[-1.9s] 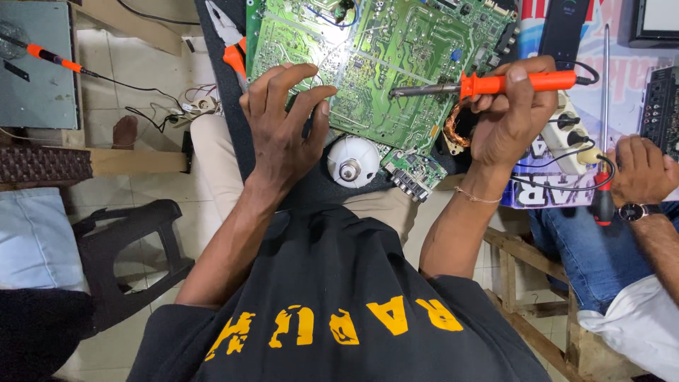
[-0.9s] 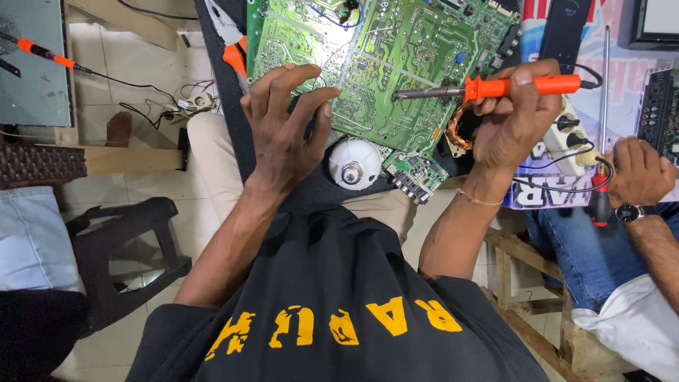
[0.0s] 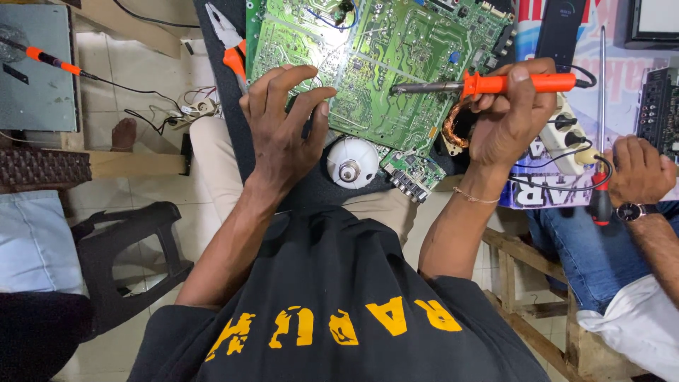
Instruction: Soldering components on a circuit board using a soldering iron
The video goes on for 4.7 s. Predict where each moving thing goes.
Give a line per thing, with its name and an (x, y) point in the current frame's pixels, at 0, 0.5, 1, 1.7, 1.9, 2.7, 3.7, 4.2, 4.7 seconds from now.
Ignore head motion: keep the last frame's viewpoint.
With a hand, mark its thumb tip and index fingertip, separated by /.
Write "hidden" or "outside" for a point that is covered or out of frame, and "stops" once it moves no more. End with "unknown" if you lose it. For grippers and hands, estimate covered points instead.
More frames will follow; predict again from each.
orange-handled soldering iron with thick metal barrel: (484, 85) (485, 81) (484, 82) (484, 83) (484, 82) (488, 81) (557, 173) (509, 66) (524, 68)
left hand: (320, 98)/(331, 95) (320, 98)/(333, 94) (319, 98)/(332, 94) (318, 99)/(331, 94) (318, 99)/(331, 94) (318, 97)/(331, 95) (388, 99)/(397, 89) (332, 130)/(335, 102) (345, 131)/(345, 101)
right hand: (519, 69)/(512, 79) (520, 66)/(514, 77) (517, 66)/(512, 77) (517, 67)/(511, 80) (518, 67)/(511, 77) (525, 65)/(515, 79) (592, 178)/(572, 188) (542, 55)/(531, 70) (557, 56)/(549, 66)

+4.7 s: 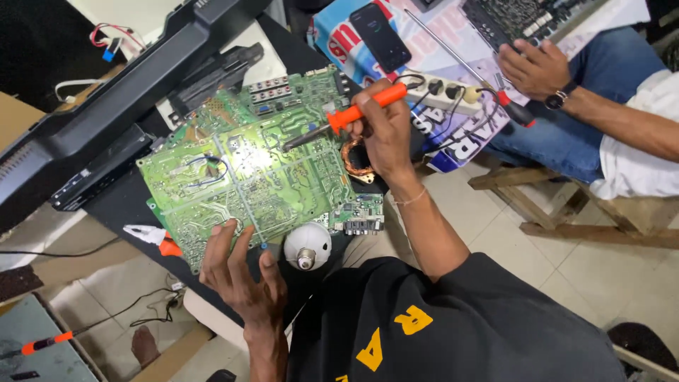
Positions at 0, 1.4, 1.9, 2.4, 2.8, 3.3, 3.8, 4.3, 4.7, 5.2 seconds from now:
left hand: (264, 256)/(252, 232) (277, 312)/(241, 254) (284, 359)/(234, 296) (293, 359)/(242, 298) (299, 365)/(255, 297) (295, 364)/(251, 301) (303, 350)/(256, 293) (304, 341)/(259, 284) (313, 305)/(259, 260) (254, 308)/(184, 269)

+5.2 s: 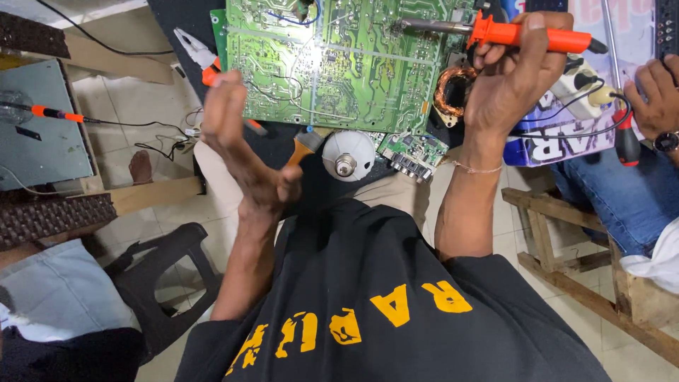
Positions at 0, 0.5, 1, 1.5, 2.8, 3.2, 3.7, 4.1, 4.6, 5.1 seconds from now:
left hand: (294, 177)/(242, 95) (268, 127)/(220, 70) (270, 122)/(228, 74) stops
right hand: (535, 21)/(521, 33) (532, 21)/(517, 29) (522, 16)/(516, 29) (519, 17)/(512, 25) (520, 17)/(513, 29) (520, 18)/(513, 30) (519, 19)/(512, 31) (521, 19)/(514, 29) (519, 19)/(513, 29) (523, 23)/(517, 30)

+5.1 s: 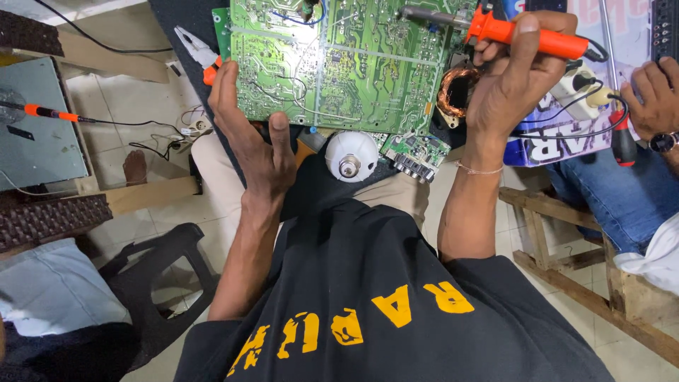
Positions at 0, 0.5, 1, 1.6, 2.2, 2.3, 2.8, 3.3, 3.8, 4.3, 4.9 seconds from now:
orange-handled soldering iron with thick metal barrel: (494, 30) (474, 45) (494, 31) (488, 34) (488, 34) (487, 33) (490, 34) (486, 37) (480, 44) stops
right hand: (533, 22)/(525, 29) (508, 40)/(511, 38) (531, 30)/(525, 35) (523, 28)/(519, 34) (522, 29)/(518, 33) (522, 28)/(518, 34) (524, 27)/(520, 34) (517, 33)/(516, 38) (507, 40)/(510, 44) stops

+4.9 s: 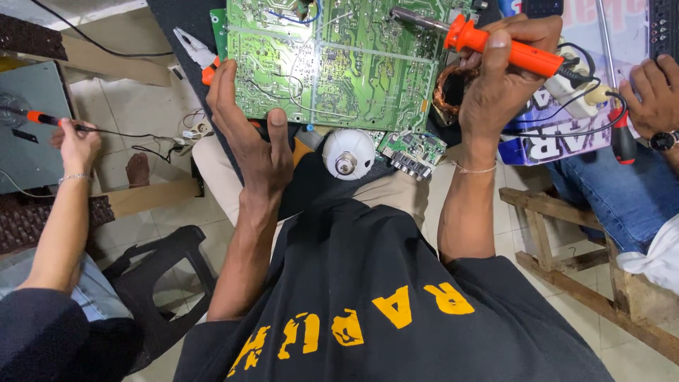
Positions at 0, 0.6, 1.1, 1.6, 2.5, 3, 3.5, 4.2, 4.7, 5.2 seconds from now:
orange-handled soldering iron with thick metal barrel: (475, 38) (481, 38) (474, 32) (476, 32) (485, 20) (479, 16) (481, 15) (481, 14) (487, 15) (480, 18)
right hand: (501, 33)/(505, 40) (512, 36)/(509, 35) (503, 37)/(500, 31) (504, 35)/(499, 31) (517, 15)/(516, 20) (508, 12)/(507, 17) (509, 11)/(506, 14) (508, 9)/(507, 15) (517, 12)/(515, 18) (507, 12)/(508, 15)

